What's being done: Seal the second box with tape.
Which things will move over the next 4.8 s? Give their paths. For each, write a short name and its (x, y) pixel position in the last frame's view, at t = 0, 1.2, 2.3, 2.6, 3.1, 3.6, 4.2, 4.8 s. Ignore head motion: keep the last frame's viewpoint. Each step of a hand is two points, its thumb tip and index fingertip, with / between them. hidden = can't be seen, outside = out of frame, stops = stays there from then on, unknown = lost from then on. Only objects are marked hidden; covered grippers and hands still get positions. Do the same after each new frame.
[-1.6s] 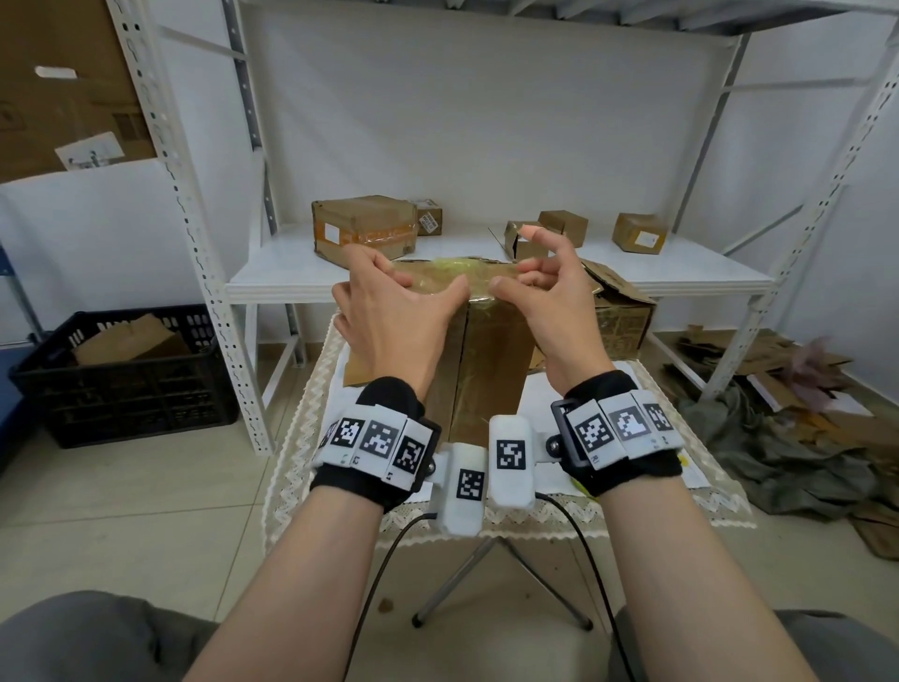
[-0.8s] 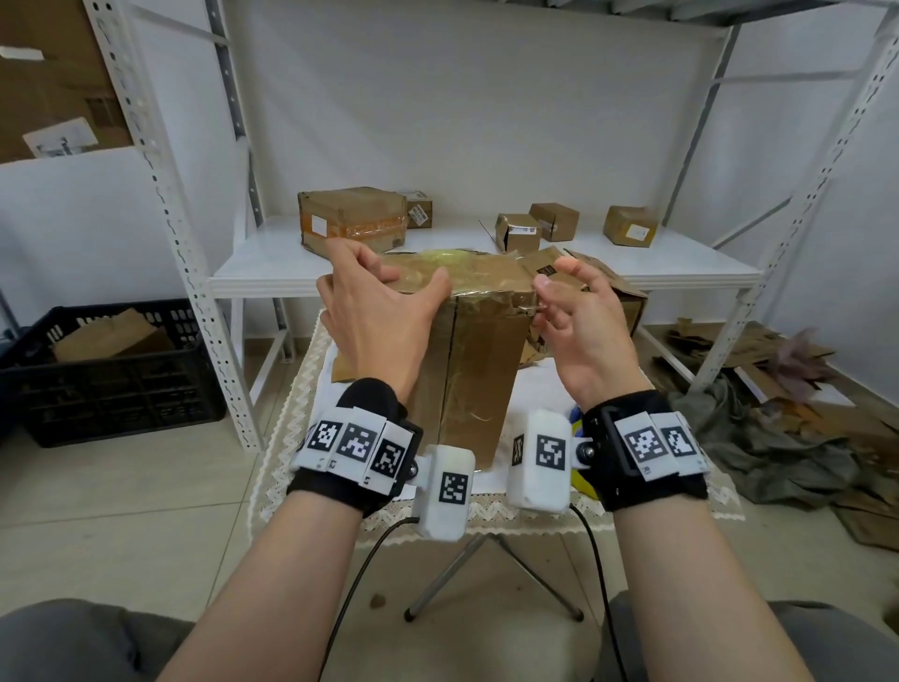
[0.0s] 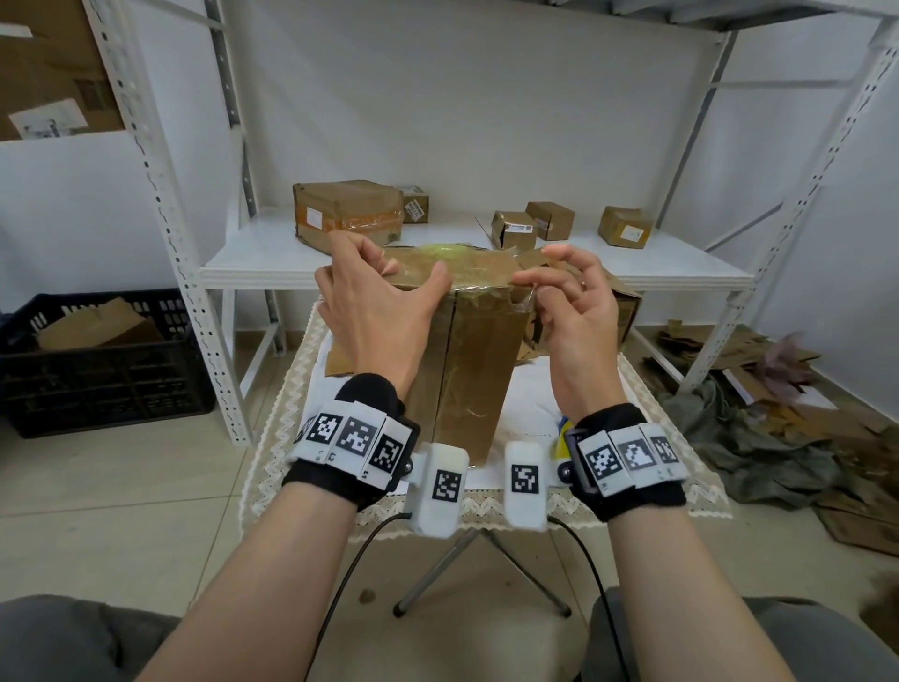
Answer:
cardboard box with shipping label: (458, 346) (455, 346) (423, 354) (425, 354) (439, 351) (446, 352) stops
left hand: (442, 262)/(381, 259) (442, 262)/(381, 257) (374, 266)/(350, 247) (386, 258)/(398, 262) (373, 271)/(389, 270) (363, 270)/(392, 273) (371, 260)/(392, 270) (382, 257)/(383, 273)
right hand: (542, 292)/(546, 256) (515, 267)/(514, 215) (400, 284)/(436, 200) (400, 281)/(434, 200) (507, 269)/(541, 219) (536, 300)/(564, 273) (517, 322)/(513, 322) (490, 362)/(487, 386)

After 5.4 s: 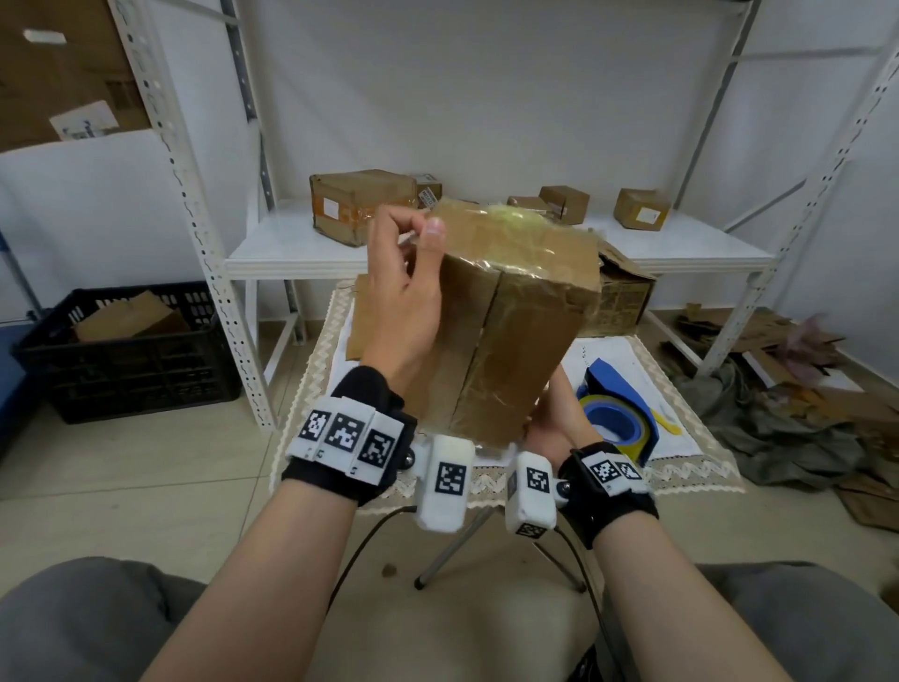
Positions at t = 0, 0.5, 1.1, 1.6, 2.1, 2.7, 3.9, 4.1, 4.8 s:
cardboard box with shipping label: (492, 326) (455, 320) (442, 354) (441, 360) (457, 336) (463, 341) (467, 345) (464, 343) (463, 339)
left hand: (435, 221)/(435, 234) (330, 292)/(361, 289) (341, 330)/(360, 328) (362, 327)/(354, 335) (369, 295)/(380, 313) (371, 304)/(370, 310) (368, 300)/(366, 311) (360, 299)/(365, 300) (352, 304)/(358, 292)
right hand: (532, 343)/(506, 369) (570, 327)/(550, 326) (551, 326)/(548, 330) (525, 329)/(531, 326) (529, 325)/(543, 311) (535, 312)/(551, 312) (546, 319)/(526, 329) stops

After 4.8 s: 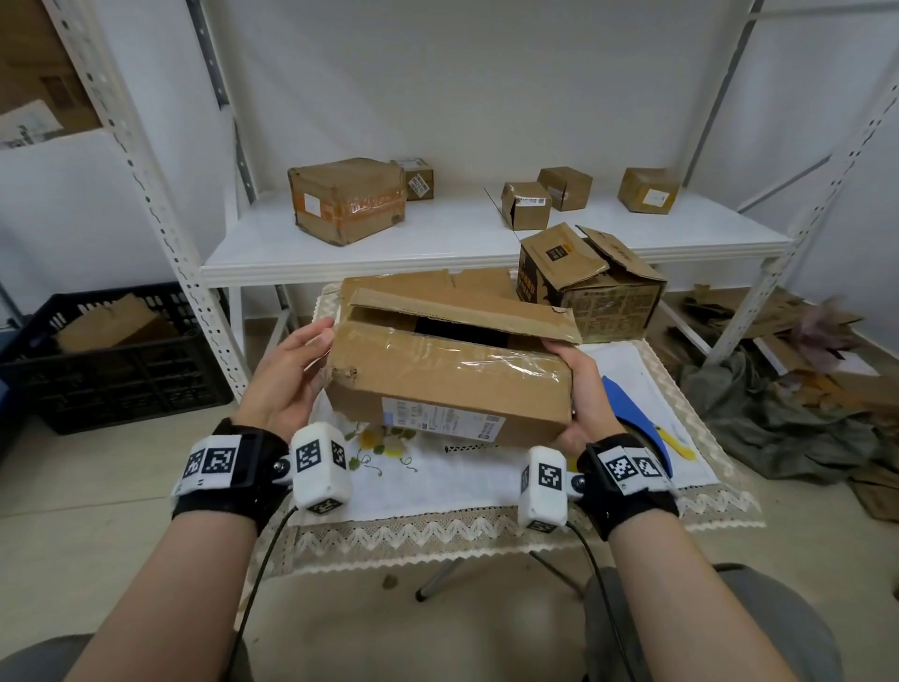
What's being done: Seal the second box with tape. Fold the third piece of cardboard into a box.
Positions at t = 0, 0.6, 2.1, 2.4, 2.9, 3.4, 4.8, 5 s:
cardboard box with shipping label: (454, 366) (462, 353) (462, 365) (446, 361) (513, 288) (499, 300) (485, 299) (481, 304)
large foldable cardboard carton: (428, 283) (428, 283) (428, 283) (428, 283) (428, 283) (392, 320) (291, 304) (284, 313)
left hand: (328, 332)/(335, 317) (333, 305)/(347, 316) (343, 325)/(349, 321) (350, 324)/(329, 304) (369, 311)/(372, 322) (412, 338)/(400, 354) (239, 334)/(219, 346) (226, 345)/(208, 358)
right hand: (538, 342)/(518, 347) (552, 336)/(529, 342) (557, 332)/(530, 344) (554, 315)/(539, 323) (587, 308)/(584, 322) (555, 314)/(576, 342) (482, 311)/(490, 337) (478, 346)/(477, 356)

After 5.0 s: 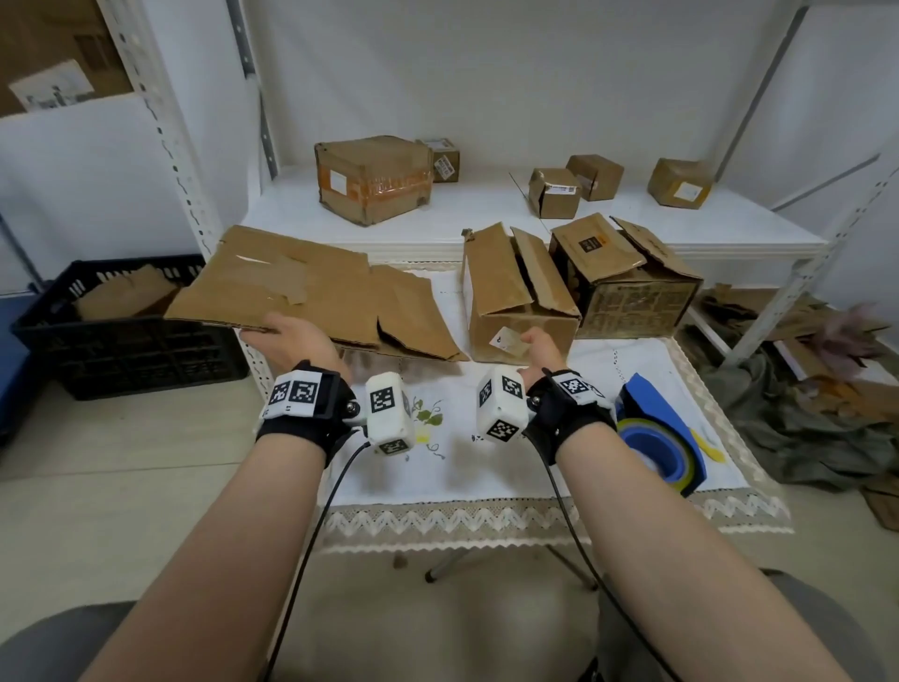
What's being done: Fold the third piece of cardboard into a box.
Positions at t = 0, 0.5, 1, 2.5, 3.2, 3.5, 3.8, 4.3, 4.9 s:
cardboard box with shipping label: (517, 294) (514, 236) stops
large foldable cardboard carton: (317, 293) (321, 299) (449, 270) (483, 328) (498, 337) (496, 338) (480, 340) (472, 337) (466, 347)
left hand: (260, 322)/(239, 334) (169, 357)/(200, 355) (308, 304)/(268, 269) (385, 286)/(390, 266) (412, 323)/(388, 268) (410, 318)/(377, 263) (399, 337)/(355, 273) (394, 279)/(405, 240) (380, 286)/(373, 248)
right hand: (509, 336)/(506, 346) (432, 335)/(442, 325) (559, 316)/(570, 291) (587, 311)/(556, 323) (603, 315)/(574, 334) (616, 288)/(584, 305) (649, 239)/(603, 238) (586, 254)/(593, 226) (560, 281)/(593, 213)

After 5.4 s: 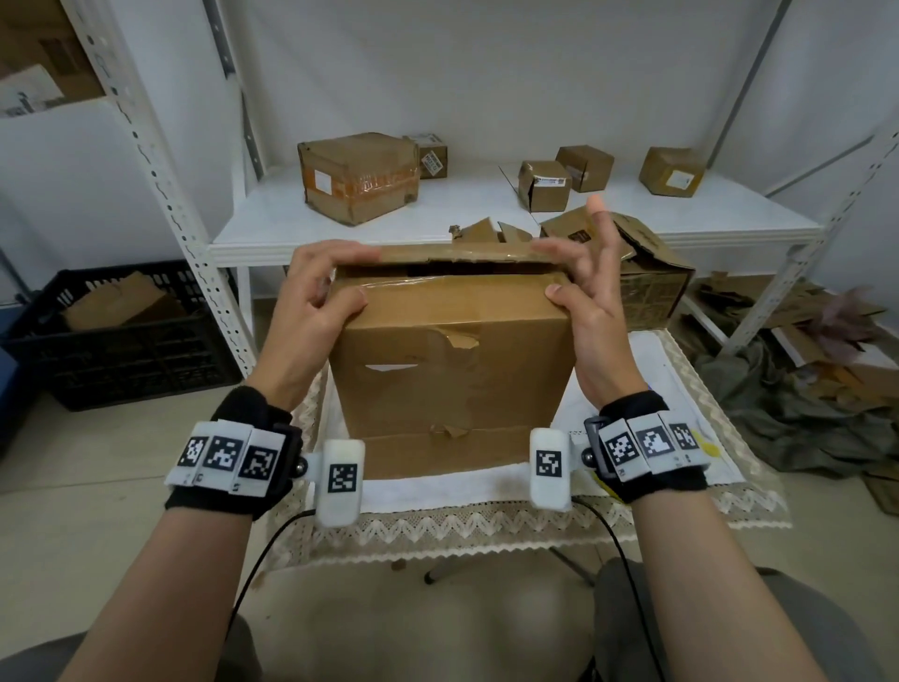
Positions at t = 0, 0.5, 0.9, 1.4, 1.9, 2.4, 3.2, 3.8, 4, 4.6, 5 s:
large foldable cardboard carton: (452, 359) (452, 359) (462, 361) (474, 221) (463, 227) (435, 319) (432, 343) (421, 335) (425, 337) (416, 373) (415, 377)
left hand: (364, 290)/(376, 244) (373, 284)/(387, 265) (492, 358)/(454, 279) (381, 199)/(317, 192) (391, 296)/(400, 285) (330, 331)/(381, 342) (357, 285)/(329, 298) (363, 334)/(350, 348) (368, 348)/(385, 356) (392, 387)/(399, 396) (321, 271)/(364, 259)
right hand: (554, 291)/(586, 213) (555, 288)/(550, 239) (596, 272)/(595, 249) (622, 283)/(562, 288) (549, 276)/(585, 255) (488, 356)/(568, 268) (543, 314)/(496, 333) (509, 338)/(475, 357) (497, 347)/(475, 373) (490, 377)/(466, 406) (511, 278)/(500, 278)

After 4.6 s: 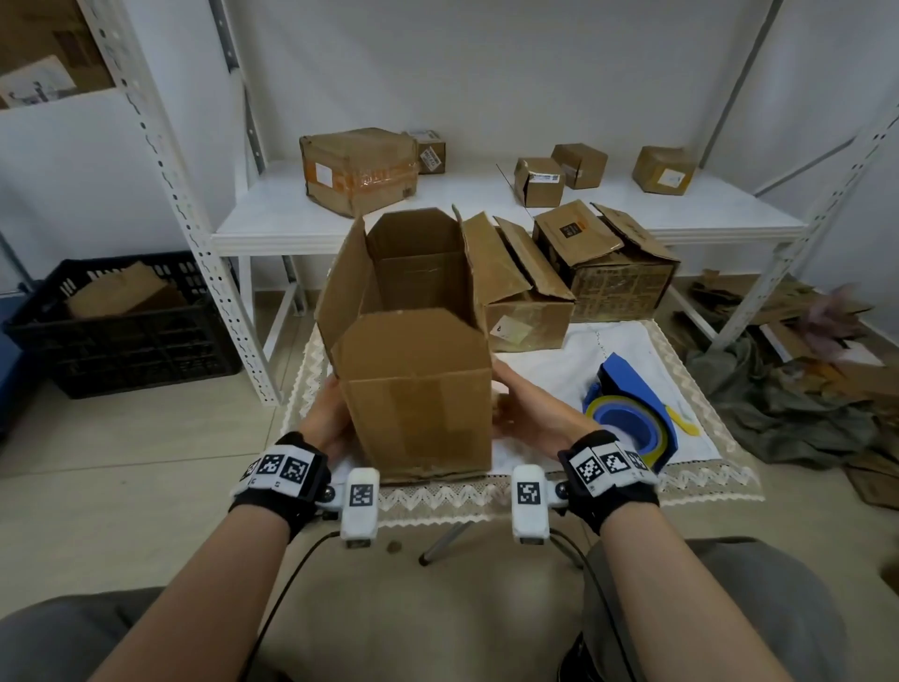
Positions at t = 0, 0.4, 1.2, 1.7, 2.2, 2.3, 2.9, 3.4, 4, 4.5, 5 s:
large foldable cardboard carton: (413, 352) (412, 353) (452, 363) (445, 382) (433, 387) (438, 389) (425, 385) (424, 378) (428, 378) stops
left hand: (390, 363)/(396, 372) (326, 250)/(365, 242) (412, 262)/(417, 202) (424, 257)/(423, 276) (419, 265)/(431, 281) (401, 267)/(438, 267) (379, 270)/(416, 279) (379, 265)/(415, 274) (383, 263)/(417, 265) (430, 286)/(424, 257) (432, 318)/(421, 282)
right hand: (483, 357)/(460, 383) (502, 260)/(492, 263) (501, 284)/(500, 225) (501, 279)/(486, 227) (433, 317)/(411, 299) (415, 392)/(414, 359) (440, 373)/(433, 332) (418, 367)/(405, 305) (393, 341)/(420, 280) (460, 271)/(469, 244) (393, 361)/(407, 281)

